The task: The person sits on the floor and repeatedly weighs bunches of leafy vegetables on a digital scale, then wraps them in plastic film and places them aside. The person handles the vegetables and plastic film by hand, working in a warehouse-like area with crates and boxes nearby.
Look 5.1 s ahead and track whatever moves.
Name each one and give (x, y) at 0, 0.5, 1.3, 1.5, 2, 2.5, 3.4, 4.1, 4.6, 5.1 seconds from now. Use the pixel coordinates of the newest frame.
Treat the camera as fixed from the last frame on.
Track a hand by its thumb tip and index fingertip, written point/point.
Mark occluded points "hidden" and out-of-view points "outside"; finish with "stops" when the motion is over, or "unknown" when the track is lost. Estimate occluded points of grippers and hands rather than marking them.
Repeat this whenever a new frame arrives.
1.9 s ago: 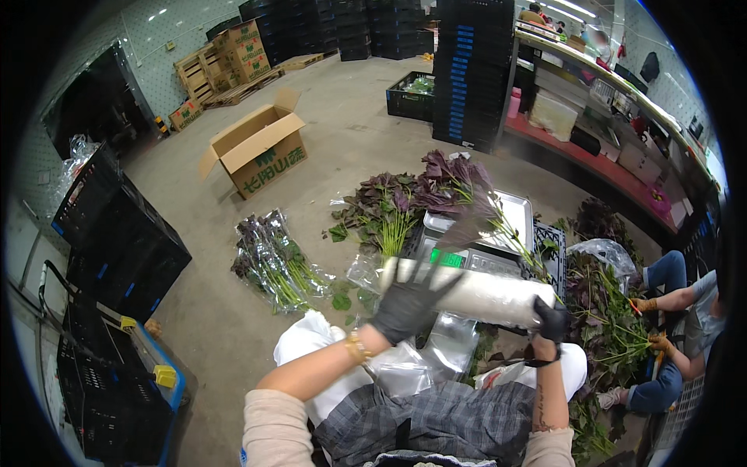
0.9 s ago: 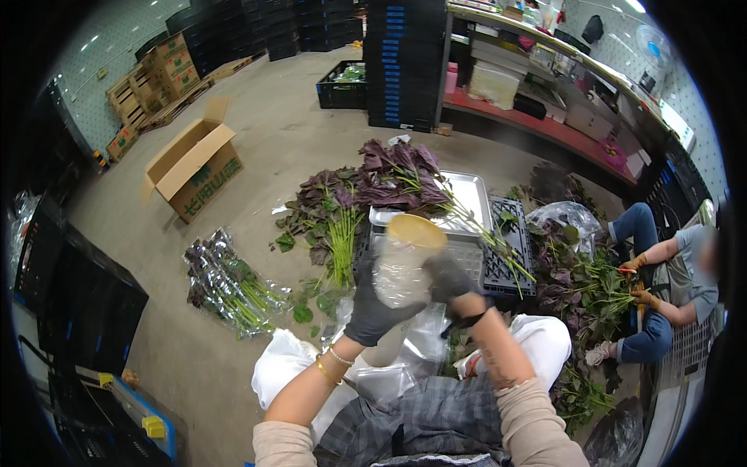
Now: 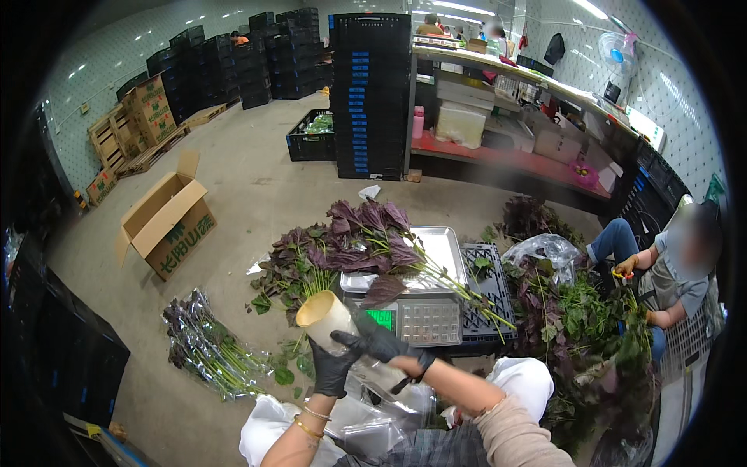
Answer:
cream plastic tube: (348, 343) (361, 337) (373, 339) (371, 344) (371, 354) (370, 363) (380, 355) (370, 367) (388, 366) (455, 286)
bunch of purple leafy stems: (394, 248) (396, 242) (528, 157) (492, 172) (391, 254) (367, 268) (387, 295) (349, 300) (403, 290) (445, 287)
clear plastic sleeve: (364, 362) (364, 352) (375, 350) (373, 354) (371, 367) (369, 379) (378, 367) (374, 375) (387, 367) (439, 293)
left hand: (361, 348)/(326, 321) (384, 353)/(344, 316) (394, 355)/(361, 319) (390, 360)/(356, 322) (392, 371)/(369, 332) (382, 360)/(354, 328) (394, 362)/(372, 328) (384, 350)/(352, 312) (372, 364)/(345, 302) (369, 359)/(371, 345)
right hand: (341, 334)/(349, 302) (432, 272)/(435, 268) (497, 190)/(472, 188) (434, 258)/(415, 245) (414, 297)/(410, 282) (384, 355)/(370, 322) (399, 333)/(391, 312) (398, 334)/(400, 323) (428, 307)/(423, 291) (527, 179)/(530, 194)

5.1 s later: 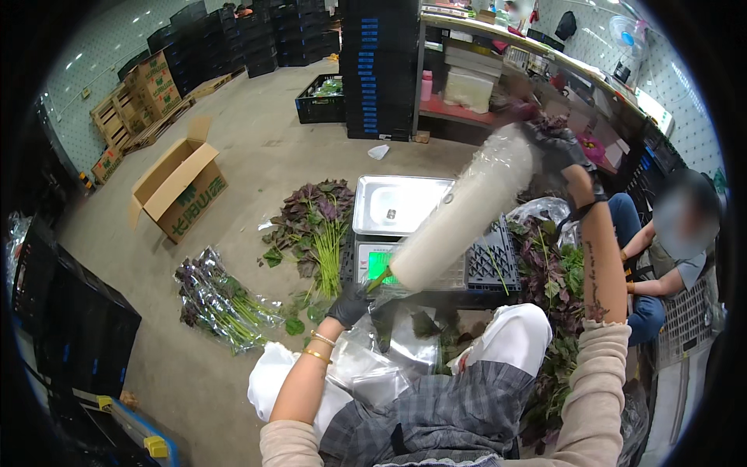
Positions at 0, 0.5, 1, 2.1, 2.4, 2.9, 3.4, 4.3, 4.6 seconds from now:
cream plastic tube: (465, 210) (501, 152) (496, 129) (482, 311) stops
bunch of purple leafy stems: (455, 219) (424, 239) (401, 242) (349, 175) (361, 184) (394, 242) (408, 257) (388, 282) (376, 257)
clear plastic sleeve: (449, 228) (469, 207) (415, 229) (349, 175) (361, 184) (394, 242) (408, 253) (388, 282) (374, 253)
left hand: (382, 297)/(384, 283) (389, 301)/(380, 268) (383, 280)/(375, 266) (349, 270)/(346, 264) (362, 283)/(362, 275) (350, 221)/(353, 200) (380, 218)/(380, 213) (390, 240)/(392, 221) (344, 223)/(342, 203)
right hand: (529, 125)/(532, 141) (558, 74)/(557, 95) (550, 107)/(546, 110) (485, 311)/(489, 302) (451, 227)/(449, 217) (429, 207)/(426, 195) (485, 203)/(482, 195) (399, 231)/(404, 205) (567, 159)/(561, 153)

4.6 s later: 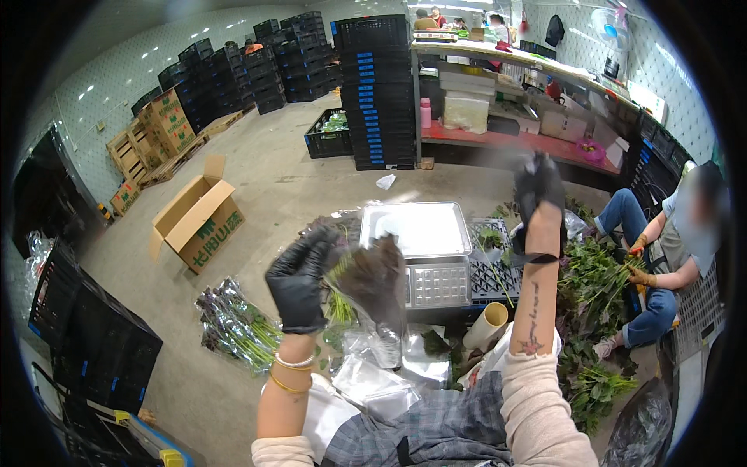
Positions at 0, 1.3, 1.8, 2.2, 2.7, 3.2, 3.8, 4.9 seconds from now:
bunch of purple leafy stems: (373, 284) (379, 282) (381, 277) (285, 293) (200, 309) (231, 335) stops
clear plastic sleeve: (371, 280) (377, 274) (379, 271) (285, 293) (200, 309) (231, 335) stops
bunch of green and purple leafy stems: hidden hidden hidden hidden hidden (284, 245) (308, 252) (297, 248)
left hand: (324, 247)/(323, 232) (293, 246)/(295, 229) (278, 260)/(288, 238) (337, 328)/(321, 316) (170, 300)/(178, 295) (252, 325)/(255, 313) (252, 326)/(255, 318) (291, 297)/(293, 288)
right hand: (525, 167)/(519, 163) (408, 218)/(393, 208) (394, 232)/(383, 225) (254, 301)/(236, 271) (364, 293)/(364, 293) (326, 317)/(333, 308) (347, 290)/(352, 287) (331, 298)/(334, 301)

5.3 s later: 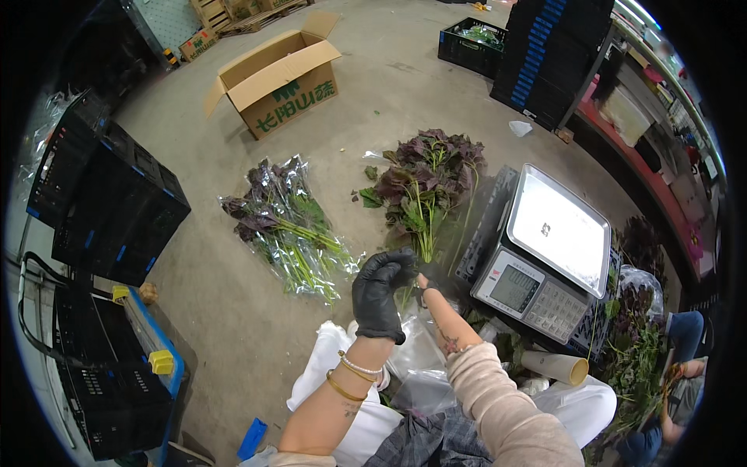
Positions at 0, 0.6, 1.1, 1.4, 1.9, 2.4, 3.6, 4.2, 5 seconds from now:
bunch of green and purple leafy stems: (430, 198) (627, 112) (592, 229) (591, 237) (582, 231) (582, 231) (553, 209) (550, 207) (552, 214)
green leafy sprig: (608, 278) (608, 278) (608, 278) (608, 278) (608, 278) (589, 172) (558, 204) (559, 195) (566, 207)
left hand: (392, 268)/(400, 254) (402, 260)/(409, 243) (468, 260)/(474, 246) (456, 258)/(462, 247) (445, 256)/(453, 246) (432, 275)/(434, 272) (413, 269)/(415, 267) (438, 257)/(441, 260) (397, 282)/(391, 284)
right hand: (417, 260)/(418, 263) (617, 211)/(608, 205) (583, 275)/(588, 269) (599, 274)/(609, 265) (595, 318)/(598, 315) (603, 265)/(604, 254) (589, 268)/(589, 273) (586, 280)/(588, 283) (582, 279)/(583, 282)

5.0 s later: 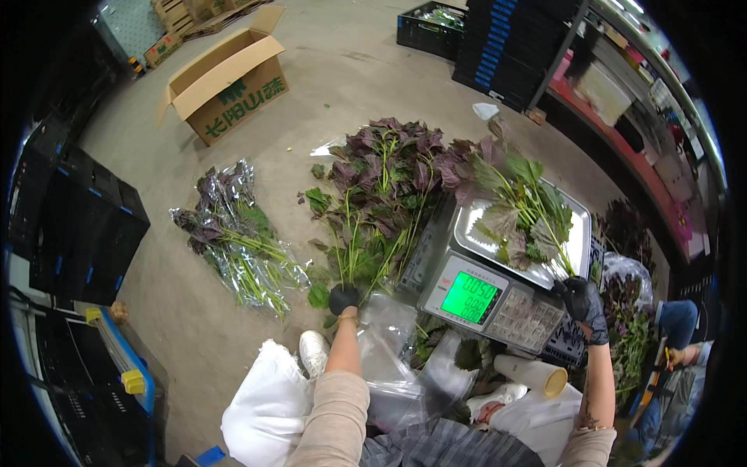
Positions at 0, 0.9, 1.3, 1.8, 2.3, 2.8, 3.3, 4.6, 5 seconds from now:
bunch of green and purple leafy stems: (519, 210) (558, 242) stops
green leafy sprig: (539, 198) (565, 222) (565, 222) (565, 222) hidden hidden hidden hidden hidden
long leafy stem: (356, 233) (342, 202) (357, 196) (449, 228) (484, 207) (518, 191) (535, 193) (543, 216) (543, 216)
small handful of leafy stems: (350, 239) (349, 215) (431, 274) (473, 297) (437, 280) (410, 272) (327, 262) (367, 226) (367, 226)
left hand: (354, 287)/(348, 288) (318, 231)/(330, 237) (400, 307)/(401, 292) (440, 338)/(446, 325) (445, 328)/(452, 320) (438, 329)/(449, 320) (348, 285)/(356, 285) (391, 345)/(402, 329) (376, 346)/(391, 335)
right hand: (560, 285)/(562, 288) (547, 293)/(545, 287) (465, 323)/(454, 307) (471, 336)/(459, 321) (463, 311)/(459, 299) (500, 309)/(502, 269) (591, 255)/(589, 232) (410, 368)/(410, 359) (402, 386)/(395, 378)

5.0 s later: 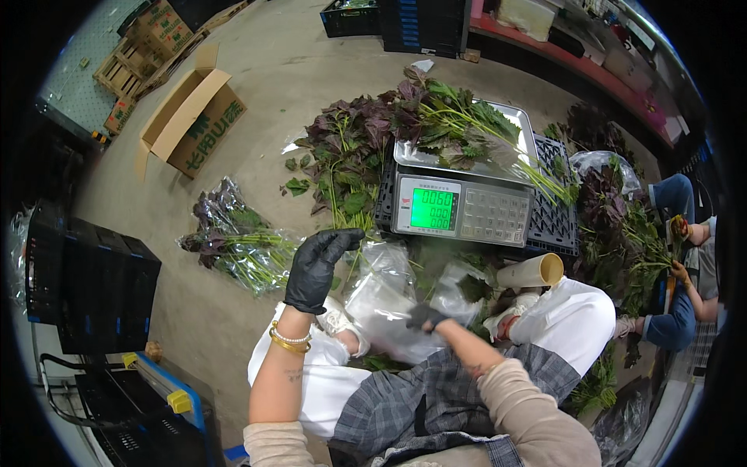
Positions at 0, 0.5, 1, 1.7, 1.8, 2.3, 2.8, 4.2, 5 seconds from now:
cream plastic tube: (530, 272) (530, 272) (530, 272) (530, 272) (530, 272) (530, 272) (530, 272) (497, 265) (490, 315)
clear plastic sleeve: (391, 309) (408, 296) (419, 263) (417, 260) (414, 260) (404, 275) (402, 316) (386, 271) (382, 306)
left hand: (338, 244)/(351, 238) (337, 236)/(352, 231) (393, 257)/(387, 185) (392, 219)/(385, 220) (389, 215)/(390, 215) (396, 224)/(396, 225) (390, 224)/(383, 217) (364, 210)/(364, 212) (408, 238)/(413, 219)
right hand: (417, 326)/(409, 321) (445, 271)/(448, 259) (451, 232)/(430, 229) (431, 243)/(416, 217) (440, 220)/(429, 209) (422, 232)/(413, 206) (412, 280)/(406, 269) (520, 271)/(528, 253) (545, 319)/(548, 298)

